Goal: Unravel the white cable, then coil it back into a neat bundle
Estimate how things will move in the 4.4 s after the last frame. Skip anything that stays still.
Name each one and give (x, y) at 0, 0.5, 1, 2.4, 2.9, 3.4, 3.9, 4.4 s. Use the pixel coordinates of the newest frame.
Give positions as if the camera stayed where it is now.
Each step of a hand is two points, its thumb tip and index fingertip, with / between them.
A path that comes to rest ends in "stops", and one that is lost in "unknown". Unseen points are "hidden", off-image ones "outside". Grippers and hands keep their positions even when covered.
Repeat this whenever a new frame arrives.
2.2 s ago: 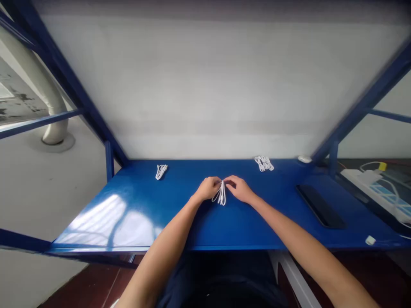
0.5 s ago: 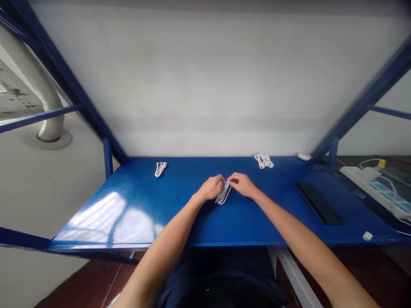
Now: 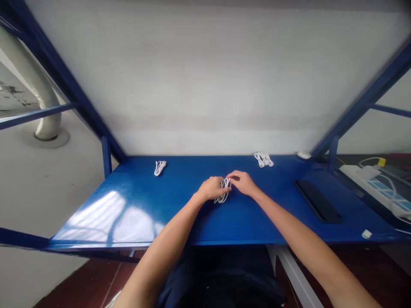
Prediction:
white cable: (223, 191) (224, 189) (221, 184) (221, 187) (225, 181) (223, 175) (222, 175) (221, 192)
left hand: (230, 189)/(224, 187) (223, 182)/(222, 186) (213, 178)/(212, 182) (212, 183)/(213, 181) (196, 178)/(197, 177) (176, 172)/(178, 170) (177, 170)/(178, 168) (219, 182)/(221, 182)
right hand: (230, 179)/(226, 180) (232, 178)/(231, 177) (238, 177)/(237, 181) (235, 179)/(234, 180) (257, 178)/(256, 180) (274, 177)/(272, 177) (269, 176)/(267, 176) (222, 183)/(220, 180)

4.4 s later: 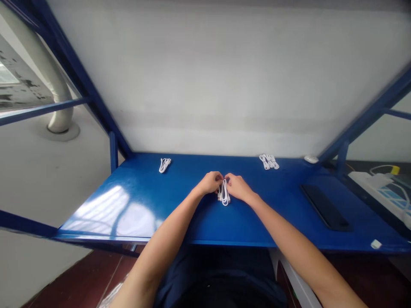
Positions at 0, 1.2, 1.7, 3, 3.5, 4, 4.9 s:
white cable: (224, 192) (226, 197) (230, 195) (232, 175) (229, 179) (228, 180) (233, 178)
left hand: (223, 182)/(224, 182) (223, 187)/(223, 185) (228, 184)/(224, 186) (231, 182)/(231, 184) (230, 182)/(227, 184) (229, 182)/(230, 179) (231, 180)/(230, 177)
right hand: (225, 183)/(223, 180) (226, 191)/(224, 185) (230, 190)/(232, 194) (233, 178)/(232, 172) (234, 179)/(230, 178) (234, 180)/(230, 181) (235, 178)/(235, 184)

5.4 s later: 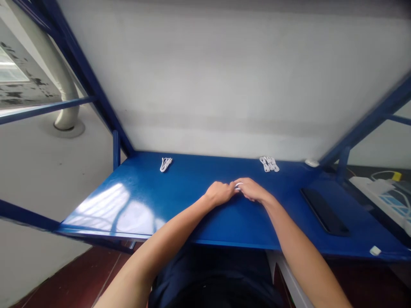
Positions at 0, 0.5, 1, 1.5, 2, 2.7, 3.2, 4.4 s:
white cable: (236, 187) (233, 180) (233, 177) (229, 174) (232, 179) (233, 180) (234, 181) (235, 189)
left hand: (238, 191)/(232, 186) (233, 184)/(228, 186) (232, 178)/(227, 187) (232, 175)/(226, 182) (237, 183)/(230, 188) (238, 186)/(229, 191) (238, 186)/(228, 191) (236, 192)/(229, 189)
right hand: (237, 186)/(232, 188) (282, 174)/(284, 173) (283, 176)/(282, 176) (288, 166)/(288, 168) (290, 171)/(288, 171) (294, 169)/(291, 169) (298, 167)/(297, 167) (236, 176)/(232, 178)

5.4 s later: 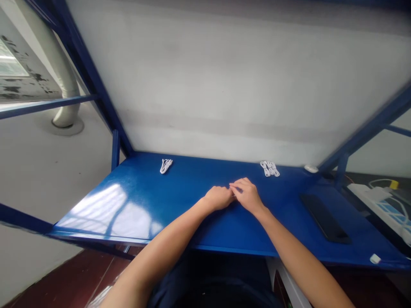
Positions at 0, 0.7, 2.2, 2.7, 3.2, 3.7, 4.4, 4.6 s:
left hand: (235, 197)/(230, 194) (235, 197)/(228, 193) (229, 196)/(229, 188) (238, 195)/(235, 195) (240, 188)/(233, 197) (237, 184)/(233, 195) stops
right hand: (233, 185)/(227, 186) (237, 185)/(232, 187) (239, 191)/(231, 190) (238, 189)/(233, 191) (241, 189)/(239, 192) (239, 187)/(236, 191) (240, 188)/(237, 188) (239, 186)/(236, 182)

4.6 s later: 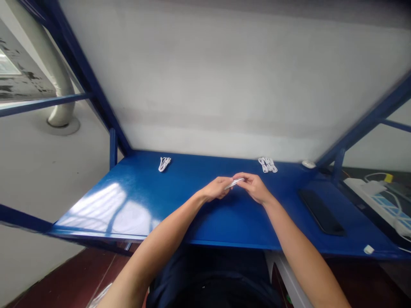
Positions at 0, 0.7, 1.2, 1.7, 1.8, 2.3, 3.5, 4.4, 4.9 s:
right hand: (237, 182)/(234, 179) (236, 182)/(233, 180) (233, 179)/(234, 180) (232, 175)/(231, 184) (232, 177)/(230, 184) (231, 182)/(232, 181) (230, 184)/(232, 187) (230, 185)/(228, 182) (229, 183)/(230, 188)

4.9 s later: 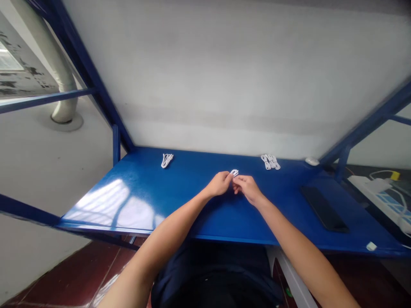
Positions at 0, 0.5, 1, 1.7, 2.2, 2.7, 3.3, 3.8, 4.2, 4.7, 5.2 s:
left hand: (234, 174)/(231, 183) (232, 172)/(227, 181) (233, 173)/(230, 182) (231, 172)/(228, 181) (232, 173)/(229, 182) (230, 178)/(229, 181) (223, 177)/(225, 176) (225, 184)/(214, 165) unknown
right hand: (232, 179)/(233, 184) (232, 181)/(230, 178) (232, 179)/(233, 182) (233, 179)/(230, 179) (231, 180)/(232, 182) (235, 180)/(232, 176) (235, 180)/(233, 176) (236, 186)/(242, 169) (233, 184)/(240, 170) unknown

